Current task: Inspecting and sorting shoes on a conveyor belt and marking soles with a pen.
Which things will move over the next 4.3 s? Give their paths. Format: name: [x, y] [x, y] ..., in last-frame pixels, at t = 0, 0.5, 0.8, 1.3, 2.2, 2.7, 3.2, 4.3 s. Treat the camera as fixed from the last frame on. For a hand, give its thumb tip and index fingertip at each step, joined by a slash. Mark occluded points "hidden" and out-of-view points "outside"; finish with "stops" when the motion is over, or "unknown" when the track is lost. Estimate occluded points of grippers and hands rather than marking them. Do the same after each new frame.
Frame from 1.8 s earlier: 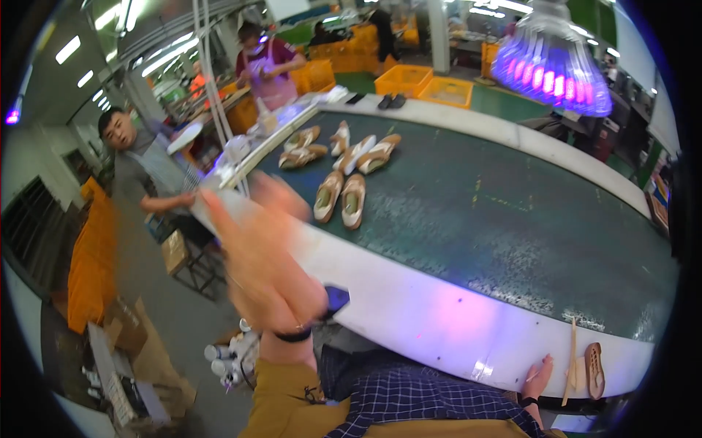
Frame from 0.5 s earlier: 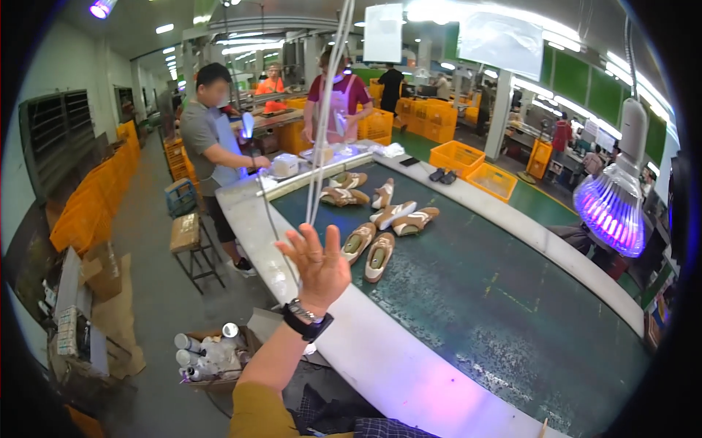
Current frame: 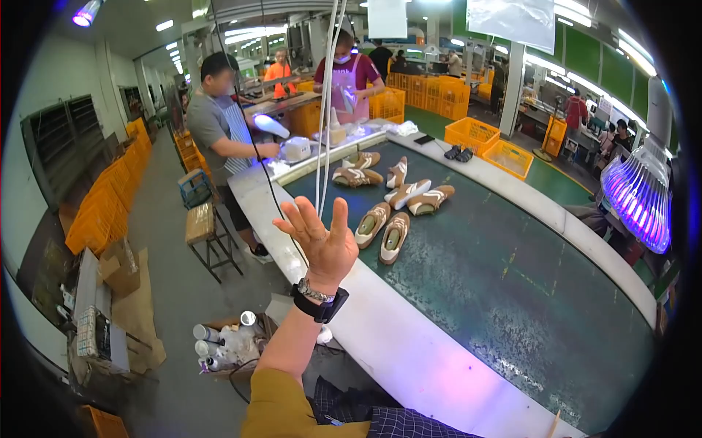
left hand: [335, 218]/[337, 192] [299, 187]/[289, 146] [375, 257]/[389, 241] [392, 364]/[400, 337] [401, 371]/[401, 350] stops
right hand: outside/[529, 436] outside outside outside outside stops

